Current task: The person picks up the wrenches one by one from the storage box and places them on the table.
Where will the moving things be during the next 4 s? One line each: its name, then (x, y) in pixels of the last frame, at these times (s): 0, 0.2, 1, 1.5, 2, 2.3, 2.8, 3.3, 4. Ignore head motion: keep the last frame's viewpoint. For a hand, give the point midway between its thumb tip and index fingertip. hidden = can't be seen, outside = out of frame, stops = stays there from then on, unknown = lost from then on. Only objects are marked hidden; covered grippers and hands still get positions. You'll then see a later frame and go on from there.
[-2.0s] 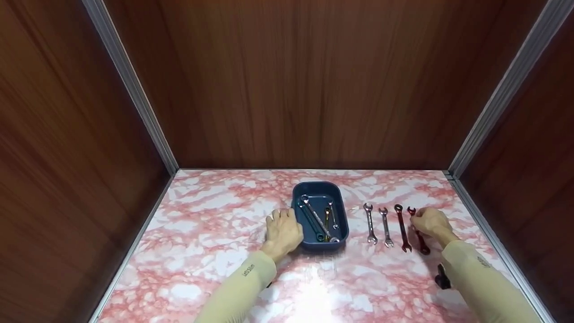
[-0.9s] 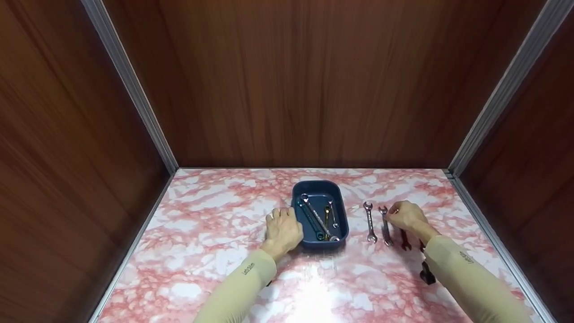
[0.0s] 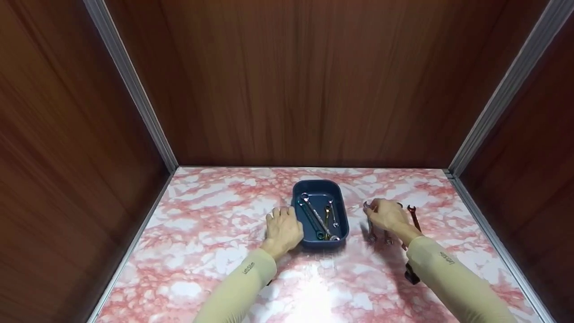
left hand: (300, 213) (300, 213) (299, 213) (305, 207) (317, 207) (322, 209) (320, 208) stops
right hand: (371, 206) (364, 207) (349, 205) stops

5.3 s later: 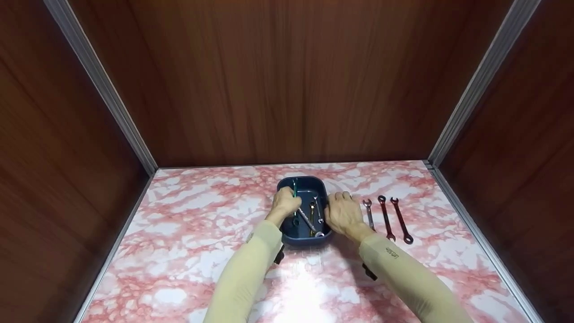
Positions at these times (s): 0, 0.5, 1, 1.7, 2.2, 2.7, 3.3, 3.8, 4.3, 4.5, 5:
green combination wrench: (295, 202) (288, 197) (272, 196) (258, 212) (254, 218) (257, 220) stops
left hand: (299, 197) (294, 192) (277, 190) (263, 205) (258, 212) (259, 214) (258, 214) (262, 210) (269, 202) (275, 199) (290, 194)

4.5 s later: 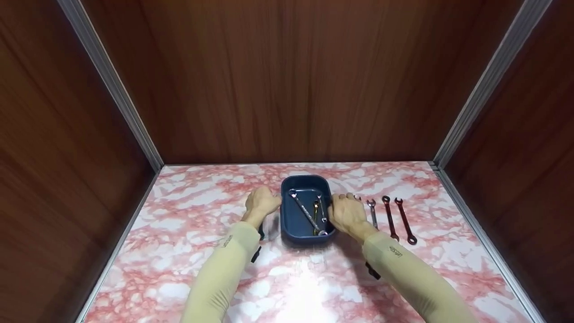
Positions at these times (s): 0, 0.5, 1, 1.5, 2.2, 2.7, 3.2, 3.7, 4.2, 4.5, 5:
long silver combination wrench: (307, 213) (307, 213) (307, 213) (307, 213) (307, 213) (310, 217) (306, 212) (305, 211) (309, 205) (307, 203) (300, 200)
left hand: (279, 197) (294, 192) (297, 193) (306, 197) (309, 203) (311, 206) (313, 206) (311, 206) (313, 199) (312, 194) (304, 191)

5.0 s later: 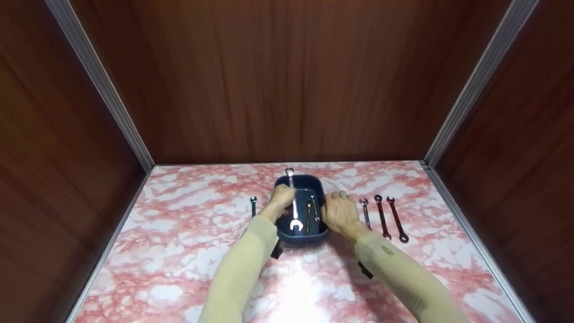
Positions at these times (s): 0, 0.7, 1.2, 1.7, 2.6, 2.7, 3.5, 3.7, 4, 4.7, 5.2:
long silver combination wrench: (293, 199) (279, 195) (267, 194) (255, 199) (238, 212) (238, 214) (236, 219) stops
left hand: (298, 191) (285, 186) (273, 186) (260, 189) (240, 204) (239, 204) (239, 211) stops

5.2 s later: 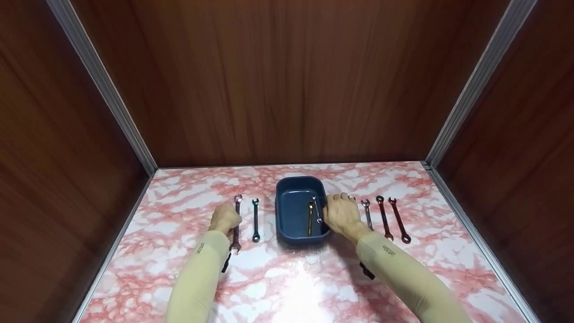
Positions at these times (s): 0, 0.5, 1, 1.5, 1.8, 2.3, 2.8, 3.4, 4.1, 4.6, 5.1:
left hand: (241, 217) (241, 216) (245, 211) (255, 205) (260, 203) (272, 197) (284, 196) (298, 197) (311, 207) (315, 208) (319, 210)

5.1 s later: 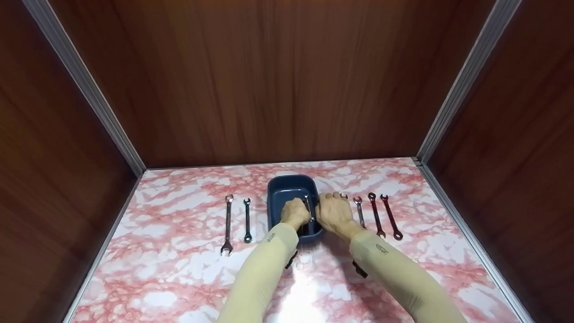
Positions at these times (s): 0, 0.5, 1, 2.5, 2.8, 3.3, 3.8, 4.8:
small gold wrench: (302, 225) (301, 226) hidden (280, 203) (273, 201) (259, 202) (242, 205) (216, 218)
left hand: (311, 209) (312, 210) (308, 209) (287, 195) (280, 193) (266, 195) (250, 199) (222, 210)

